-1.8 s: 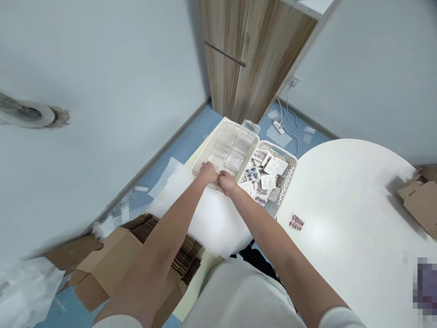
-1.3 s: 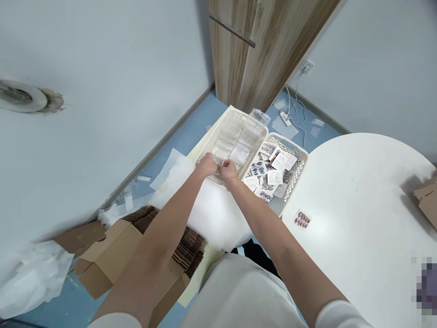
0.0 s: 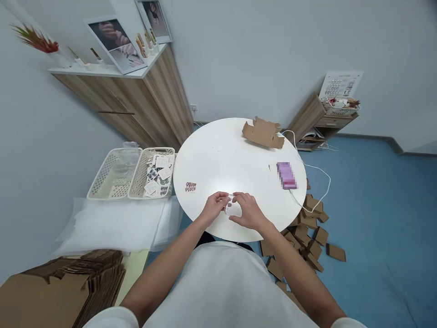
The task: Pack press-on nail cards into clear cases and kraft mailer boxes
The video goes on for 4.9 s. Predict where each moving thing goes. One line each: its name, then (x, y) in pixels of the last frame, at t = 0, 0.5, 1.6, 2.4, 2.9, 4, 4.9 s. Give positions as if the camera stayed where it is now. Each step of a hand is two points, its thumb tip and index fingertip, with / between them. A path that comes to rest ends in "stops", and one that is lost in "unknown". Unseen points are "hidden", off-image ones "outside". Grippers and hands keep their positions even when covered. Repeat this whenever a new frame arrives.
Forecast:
clear plastic hinged case: (231, 204) (240, 208) (255, 202) (247, 206) (241, 208) (242, 194) (242, 194)
left hand: (229, 198)/(229, 196) (238, 222)/(236, 198) (258, 216)/(253, 194) (241, 216)/(238, 208) (236, 212)/(234, 207) (227, 210)/(224, 200) (187, 194)/(188, 182)
right hand: (231, 219)/(230, 203) (244, 221)/(249, 198) (264, 213)/(259, 199) (257, 190)/(251, 195) (247, 214)/(245, 210) (254, 209)/(254, 201) (196, 194)/(197, 183)

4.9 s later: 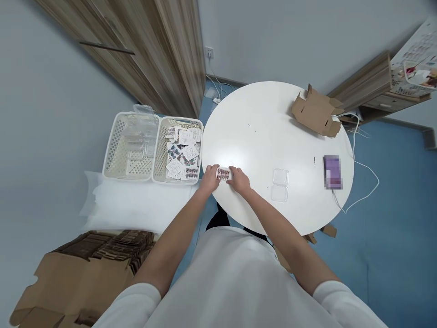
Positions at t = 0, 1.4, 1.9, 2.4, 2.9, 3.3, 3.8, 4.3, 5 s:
clear plastic hinged case: (279, 190) (279, 190) (279, 190) (281, 190) (281, 189) (292, 197) (305, 197) (302, 199) (294, 197)
card of reddish press-on nails: (223, 174) (281, 193) (282, 194) (283, 194) (282, 193) (294, 201) (306, 199) (303, 201) (295, 199)
left hand: (218, 180)/(219, 167) (273, 201)/(275, 185) (273, 202)/(273, 183) (277, 206)/(273, 194) (278, 199)/(274, 191) (287, 203)/(284, 197) (296, 202)/(296, 196) (300, 206)/(291, 197) (289, 206)/(283, 194)
right hand: (228, 182)/(229, 168) (283, 201)/(284, 187) (284, 202)/(285, 187) (288, 208)/(285, 196) (290, 195)/(288, 181) (306, 189)/(298, 184) (316, 197)/(308, 188) (313, 205)/(308, 197) (304, 203)/(302, 197)

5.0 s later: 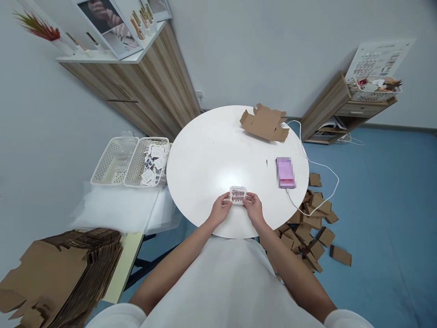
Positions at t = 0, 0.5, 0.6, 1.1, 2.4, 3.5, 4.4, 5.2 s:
clear plastic hinged case: (238, 195) (205, 186) (193, 182) (182, 172) stops
card of reddish press-on nails: (238, 196) (205, 187) (193, 183) (182, 172) stops
white foam wrapping sheet: (122, 209) (122, 209) (122, 209) (122, 209) (122, 209) (110, 211) (222, 188) (229, 189)
left hand: (231, 202)/(229, 193) (200, 194)/(198, 184) (188, 191)/(186, 181) (177, 181)/(177, 171) (141, 225)/(140, 217) (132, 219)/(124, 221) (209, 202)/(205, 187) (215, 208)/(217, 197)
right hand: (244, 199)/(246, 195) (210, 192)/(214, 184) (196, 188)/(201, 180) (184, 178)/(188, 170) (145, 221)/(143, 213) (126, 206)/(126, 203) (239, 216)/(243, 211) (238, 211)/(238, 201)

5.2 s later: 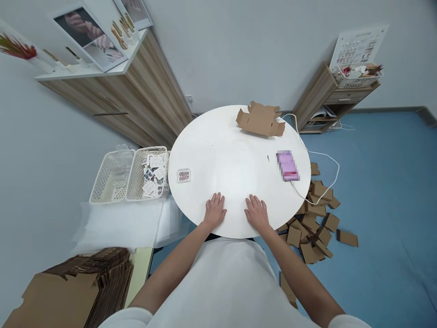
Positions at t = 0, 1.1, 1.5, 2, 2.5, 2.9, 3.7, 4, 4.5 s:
clear plastic hinged case: (184, 175) (186, 177) (216, 186) (236, 204) (235, 207) (235, 207) (233, 208) stops
card of reddish press-on nails: (184, 176) (186, 177) (216, 187) (237, 205) (235, 209) (235, 208) hidden hidden hidden
left hand: (224, 210)/(225, 198) (181, 185)/(181, 177) (207, 195)/(210, 186) (226, 214)/(231, 204) (226, 221)/(233, 207) (229, 221)/(233, 208) (226, 219)/(229, 214) (223, 206)/(226, 205) (221, 208)/(227, 206)
right hand: (247, 210)/(246, 200) (190, 187)/(191, 178) (223, 198)/(222, 189) (248, 215)/(242, 209) (240, 219)/(238, 207) (241, 215)/(239, 208) (243, 218)/(238, 213) (241, 202)/(238, 200) (242, 211)/(235, 209)

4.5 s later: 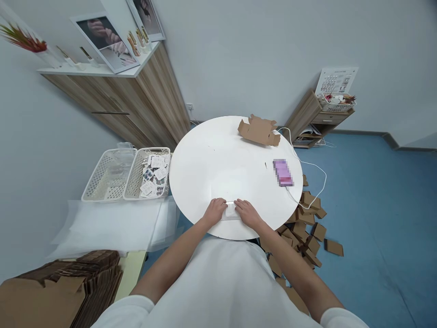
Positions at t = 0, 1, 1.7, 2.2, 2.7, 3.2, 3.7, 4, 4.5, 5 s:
left hand: (222, 209)/(228, 208) (224, 215)/(225, 212) (217, 209)/(220, 200) (226, 221)/(232, 212) (227, 215)/(232, 205) (219, 208)/(208, 204) (231, 221)/(235, 214) (222, 215)/(228, 210) (226, 215)/(232, 203) (223, 220)/(227, 215)
right hand: (241, 213)/(235, 211) (234, 214)/(234, 215) (238, 207)/(238, 206) (242, 216)/(253, 208) (237, 205)/(236, 203) (236, 212)/(234, 203) (235, 208)/(231, 204) (233, 208)/(232, 204) (229, 223)/(228, 203) (230, 222)/(230, 219)

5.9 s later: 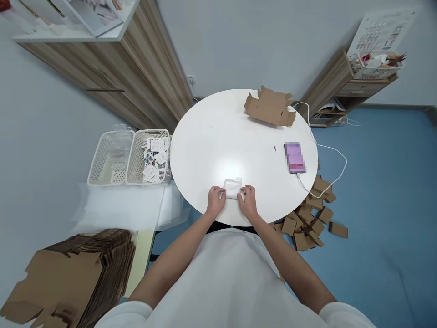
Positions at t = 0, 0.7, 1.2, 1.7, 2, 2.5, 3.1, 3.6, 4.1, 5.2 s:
white foam wrapping sheet: (232, 189) (212, 176) (182, 158) stops
flat kraft mailer box blank: (55, 287) (55, 287) (55, 287) (55, 287) (55, 287) (55, 287) (40, 307) (29, 317) (37, 314) (21, 324)
left hand: (225, 193)/(226, 192) (204, 182)/(205, 180) (179, 172)/(175, 161) (178, 175)/(172, 163) (179, 190)/(181, 180) (150, 235)/(151, 223) (89, 308)/(88, 301) (78, 318)/(82, 305) (84, 318)/(87, 304) (79, 308)/(83, 302)
right hand: (240, 194)/(241, 191) (220, 183)/(220, 179) (189, 167)/(189, 157) (191, 170)/(194, 157) (201, 181)/(202, 169) (180, 221)/(171, 219) (97, 271)/(85, 267) (79, 260)/(78, 257) (87, 259)/(86, 255) (73, 280)/(79, 261)

